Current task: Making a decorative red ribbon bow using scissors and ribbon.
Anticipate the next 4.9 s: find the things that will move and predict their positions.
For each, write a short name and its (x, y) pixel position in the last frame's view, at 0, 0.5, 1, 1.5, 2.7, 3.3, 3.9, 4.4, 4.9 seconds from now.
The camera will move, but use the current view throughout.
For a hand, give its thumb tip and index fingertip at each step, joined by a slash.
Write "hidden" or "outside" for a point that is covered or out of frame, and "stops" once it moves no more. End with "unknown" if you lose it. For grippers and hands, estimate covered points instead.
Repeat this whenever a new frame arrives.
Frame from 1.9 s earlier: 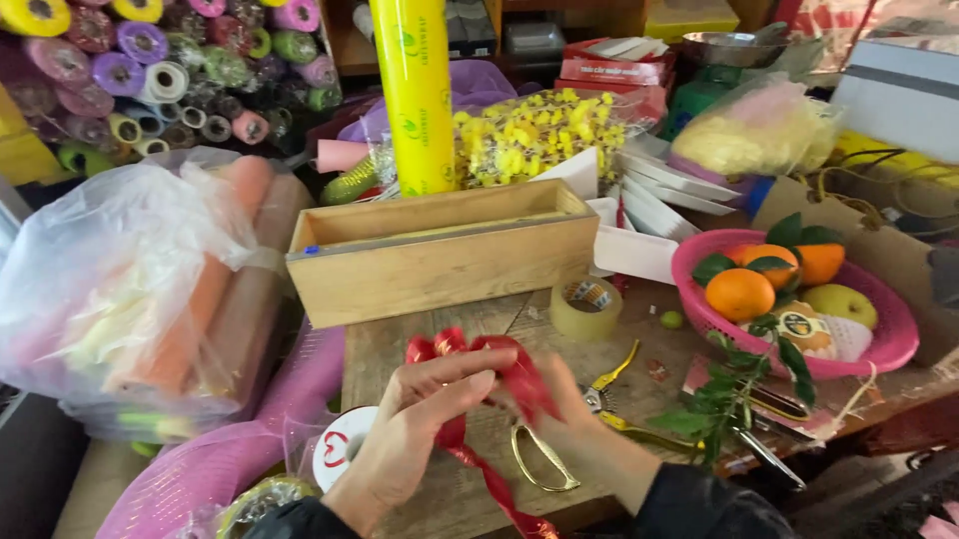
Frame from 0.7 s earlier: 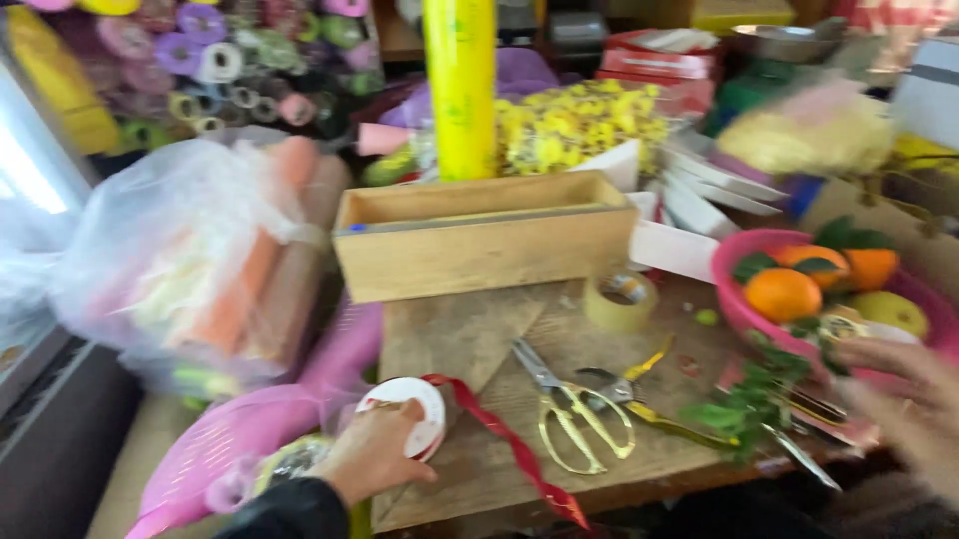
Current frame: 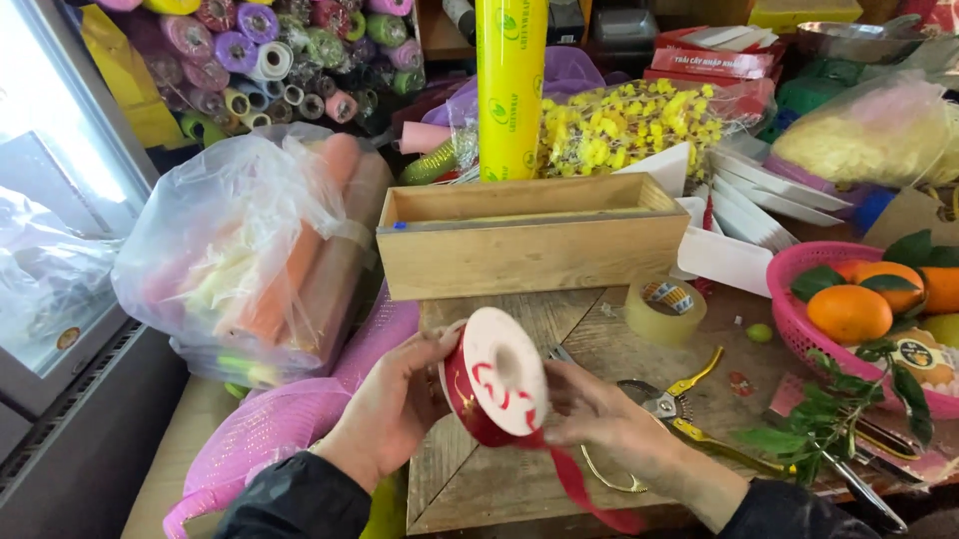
long red satin ribbon: (569, 472) (550, 390) (735, 300) (826, 302) (635, 360) (670, 352) (625, 301) (636, 309) (634, 393)
white spool of red ribbon: (496, 377) (465, 349) (522, 387) (415, 343) (602, 314) stops
left hand: (456, 342)/(475, 327) (479, 341)/(443, 312) (499, 448)/(514, 341) (443, 355)/(391, 313) (552, 354)/(528, 293) (520, 349)/(522, 314) (399, 325)/(414, 333) (531, 424)/(530, 415) (623, 372)/(596, 328)
right hand: (543, 434)/(525, 366) (560, 415)/(541, 436) (760, 212)/(727, 215) (890, 220)/(853, 220) (640, 386)/(580, 401) (713, 395)/(632, 414) (720, 282)/(655, 292) (698, 294)/(643, 310) (639, 341)/(616, 368)

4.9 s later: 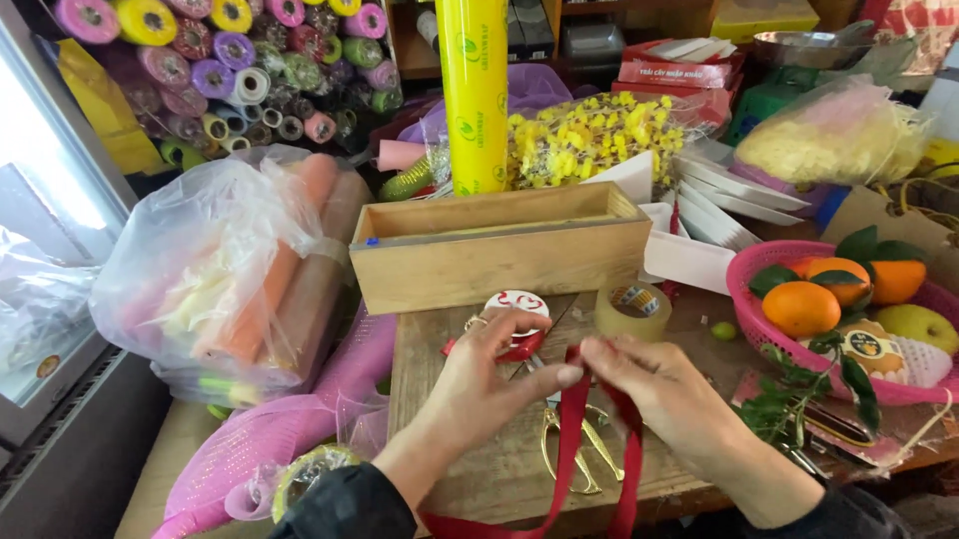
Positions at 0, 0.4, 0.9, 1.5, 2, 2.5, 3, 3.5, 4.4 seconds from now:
long red satin ribbon: (575, 392) (633, 374) (578, 380) (576, 367) (579, 372) (564, 357) (557, 368) (498, 333) (477, 340)
left hand: (573, 374)/(550, 333) (625, 438)/(624, 422) (582, 369)/(594, 373) (563, 356)/(565, 351) (579, 373)/(583, 358) (561, 353)/(561, 347) (564, 358)/(553, 356) (506, 318)/(497, 316) (487, 322)/(478, 320)
right hand: (591, 343)/(573, 370) (657, 280)/(615, 284) (633, 344)/(614, 328) (619, 323)/(603, 313) (600, 324)/(595, 306) (573, 353)/(559, 339) (581, 351)/(570, 336) (699, 400)/(694, 395) (669, 452)/(678, 422)

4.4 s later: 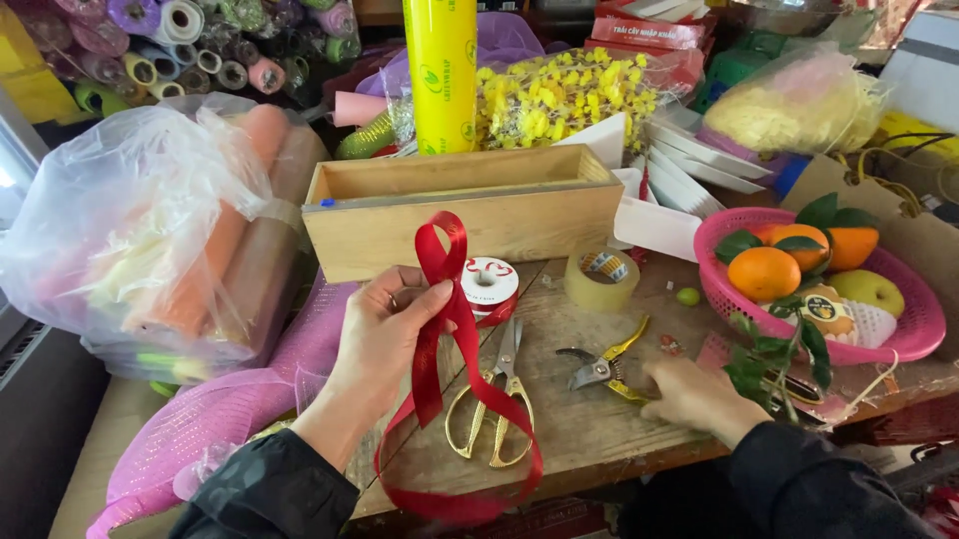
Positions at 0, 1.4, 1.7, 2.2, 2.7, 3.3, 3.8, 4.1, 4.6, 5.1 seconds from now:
long red satin ribbon: (447, 307) (483, 320) (488, 327) (512, 331) (514, 334) (524, 340) (528, 333) (528, 329) (528, 328) (527, 318)
yellow-handled pruning shears: (607, 370) (691, 333) stops
thin metal pin: hidden hidden (564, 298) (540, 322) (538, 327) (534, 323) (544, 330) hidden hidden hidden
left hand: (456, 288)/(447, 286) (484, 313)/(473, 316) (493, 317)/(476, 326) (519, 322)/(510, 326) (518, 324)/(507, 331) (526, 329)/(524, 328) (523, 325)/(516, 315) (520, 323)/(515, 310) (516, 321)/(511, 304) (519, 321)/(506, 303)
right hand: (634, 413)/(643, 385) (561, 311)/(560, 307) (575, 311)/(568, 309) (550, 334)/(552, 329) (548, 338)/(549, 336) (541, 342)/(538, 345) (550, 339)/(549, 331) (553, 337)/(550, 332) (559, 331)/(554, 329) (563, 329)/(556, 324)

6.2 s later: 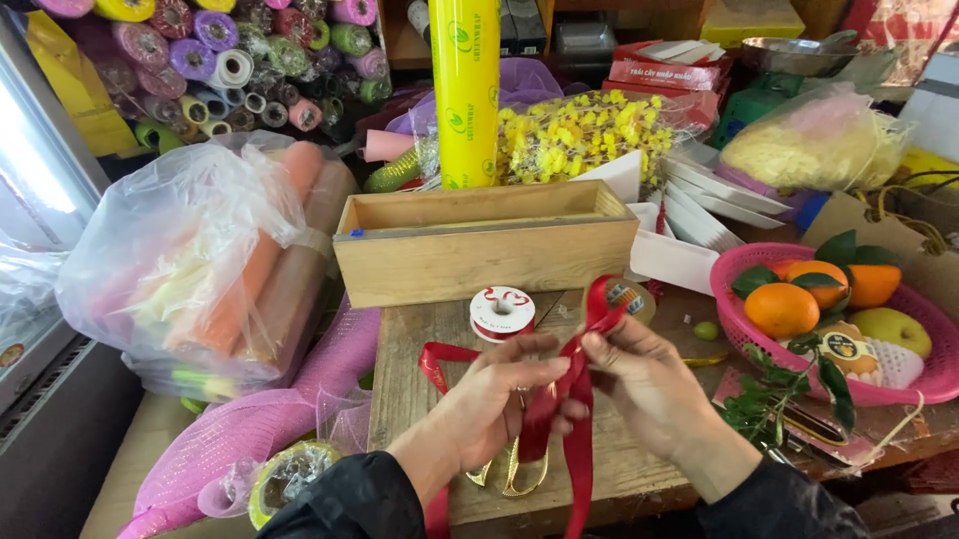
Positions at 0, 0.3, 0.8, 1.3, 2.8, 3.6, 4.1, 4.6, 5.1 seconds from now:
long red satin ribbon: (577, 359) (657, 335) (587, 479) (579, 472) (575, 397) (569, 388) (580, 389) (586, 391) (597, 391)
left hand: (568, 369)/(559, 352) (587, 428)/(577, 460) (507, 350)/(485, 312) (564, 387)/(583, 455) (552, 391)/(549, 358) (563, 399)/(565, 355) (577, 395)/(579, 343) (587, 411)/(594, 352) (568, 388)/(552, 369)
right hand: (589, 342)/(584, 335) (700, 290)/(699, 275) (593, 498)/(565, 491) (530, 496)/(524, 488) (593, 375)/(576, 363) (576, 380)/(561, 360) (582, 375)/(571, 360) (577, 384)/(576, 384) (593, 395)/(593, 398)

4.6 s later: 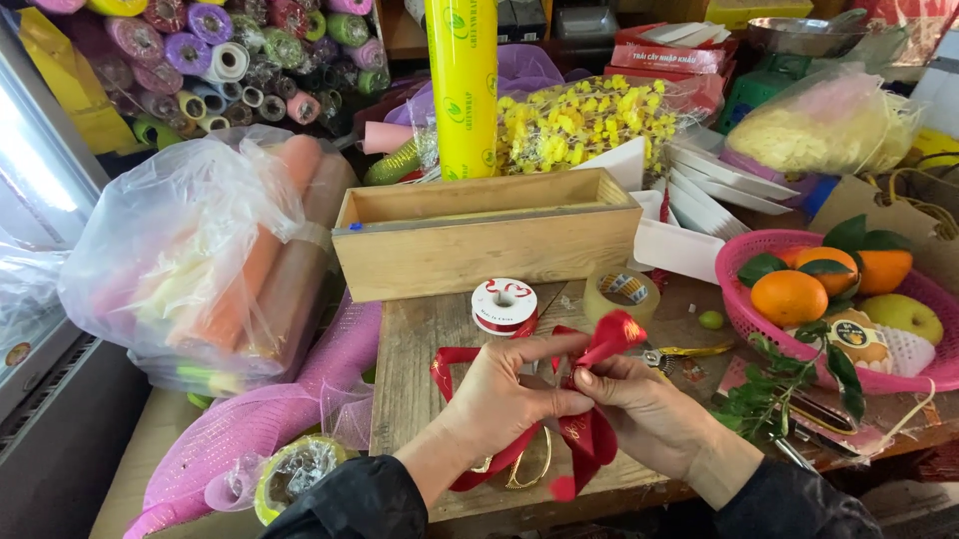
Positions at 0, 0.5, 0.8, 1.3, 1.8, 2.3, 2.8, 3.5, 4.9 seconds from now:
long red satin ribbon: (587, 382) (599, 382) (610, 389) (598, 379) (589, 373) (591, 374) (589, 372) (590, 379) hidden
left hand: (589, 402)/(595, 342) (569, 380)/(553, 361) (527, 362)/(538, 352) (554, 383)/(556, 362) (552, 390)/(567, 353) (551, 389)/(567, 350) (562, 387)/(570, 343) (561, 406)/(555, 319) (517, 381)/(520, 353)
right hand: (579, 375)/(577, 375) (594, 386)/(594, 389) (604, 392)/(601, 400) (598, 378)/(570, 353) (585, 380)/(571, 362) (585, 379)/(568, 356) (589, 376)/(576, 366) (586, 365)/(575, 366) unknown

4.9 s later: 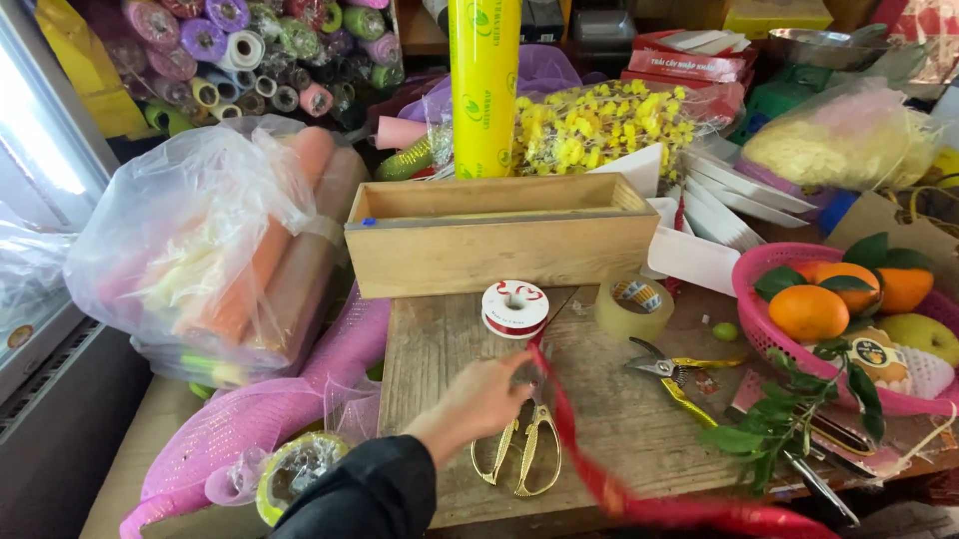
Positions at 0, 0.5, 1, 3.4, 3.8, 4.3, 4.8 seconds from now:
long red satin ribbon: hidden (555, 476) (720, 389) (560, 432) (570, 452) (607, 393) (609, 393)
left hand: (529, 390)/(531, 361) (555, 330)/(528, 337) (452, 152)/(418, 128) (584, 441)/(598, 415) (509, 429)/(515, 423) (545, 357)/(556, 333) (569, 374)/(565, 342)

